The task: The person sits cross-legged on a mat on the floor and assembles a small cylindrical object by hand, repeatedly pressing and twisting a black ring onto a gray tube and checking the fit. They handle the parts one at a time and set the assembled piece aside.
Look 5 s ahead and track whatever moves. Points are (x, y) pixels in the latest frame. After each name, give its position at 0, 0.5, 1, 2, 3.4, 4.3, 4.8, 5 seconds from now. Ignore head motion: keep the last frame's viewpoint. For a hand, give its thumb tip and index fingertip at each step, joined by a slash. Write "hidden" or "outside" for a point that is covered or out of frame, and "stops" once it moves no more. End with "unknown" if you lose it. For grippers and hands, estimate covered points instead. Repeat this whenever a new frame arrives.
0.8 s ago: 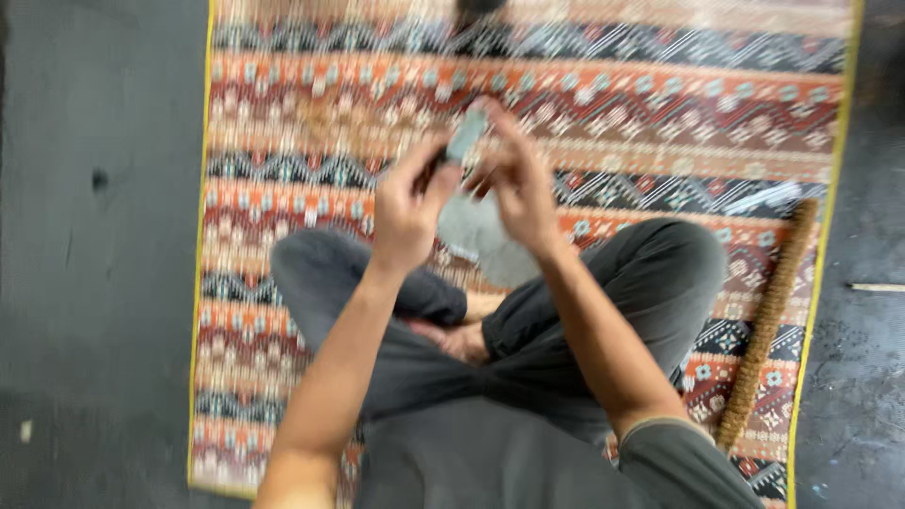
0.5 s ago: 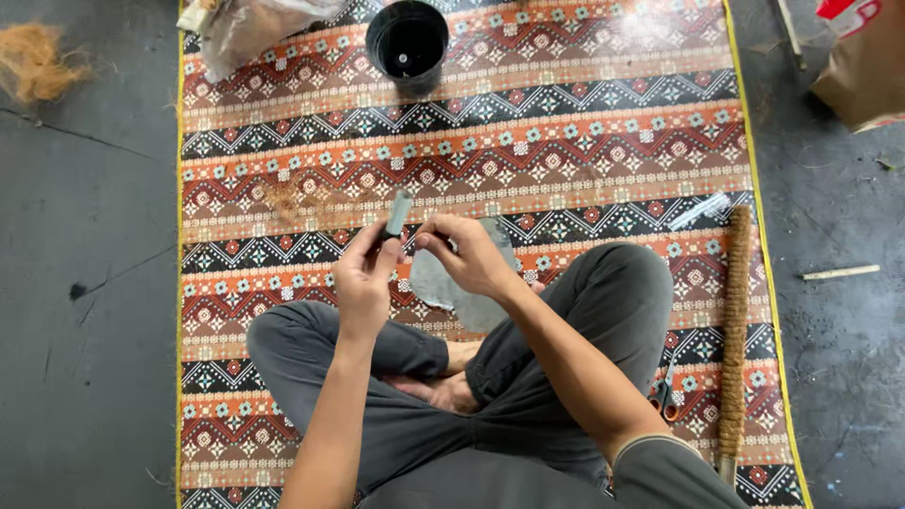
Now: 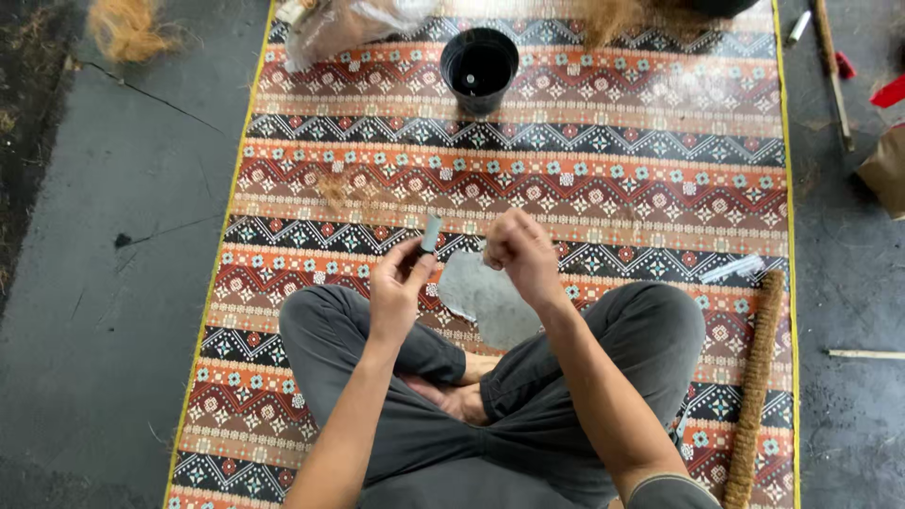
small gray tube with black ring: (428, 238) (413, 253) (459, 326) (459, 339) (457, 323) (408, 364) (422, 346) (425, 350)
left hand: (430, 257)/(427, 241) (413, 273)/(411, 256) (441, 289)/(446, 280) (453, 324)/(464, 318) (437, 326)/(452, 315) (396, 378)/(395, 358) (440, 343)/(430, 334) (445, 348)/(435, 342)
right hand: (505, 220)/(499, 236) (443, 266)/(446, 276) (441, 268)/(438, 281) (445, 272)/(443, 281) (484, 330)/(475, 318) (440, 360)/(435, 353) (441, 348)/(445, 342) (438, 347)/(445, 344)

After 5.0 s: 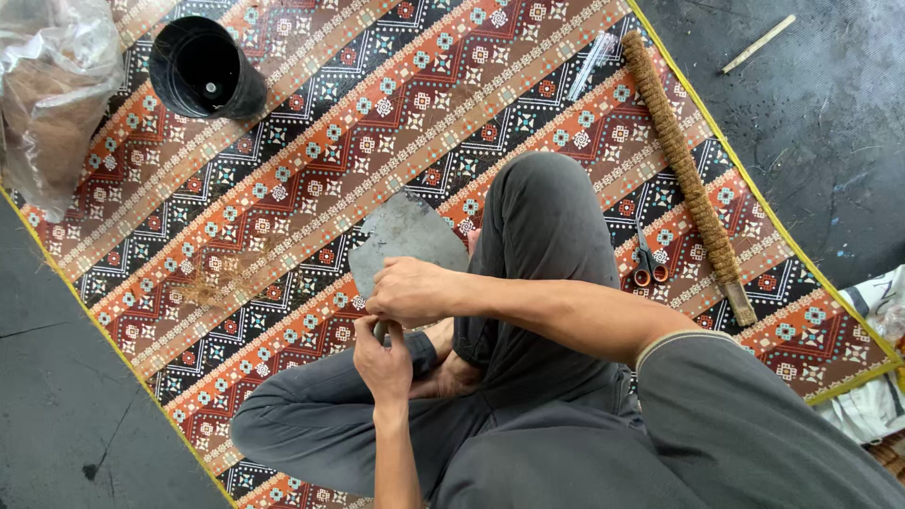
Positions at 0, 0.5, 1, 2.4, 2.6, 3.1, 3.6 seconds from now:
small gray tube with black ring: (380, 331) (384, 311) hidden (418, 304) (418, 302) (414, 307) (439, 330)
left hand: (392, 317)/(381, 319) (397, 296)/(383, 286) (405, 293)/(392, 292) (433, 298)/(424, 294) (433, 295)/(425, 290) (431, 298)/(422, 296) (366, 315)/(353, 301)
right hand: (384, 322)/(389, 314) (385, 299)/(383, 292) (395, 284)/(399, 282) (405, 273)/(405, 268) (408, 276)/(400, 267) (389, 272)/(379, 258) (371, 280)/(365, 267)

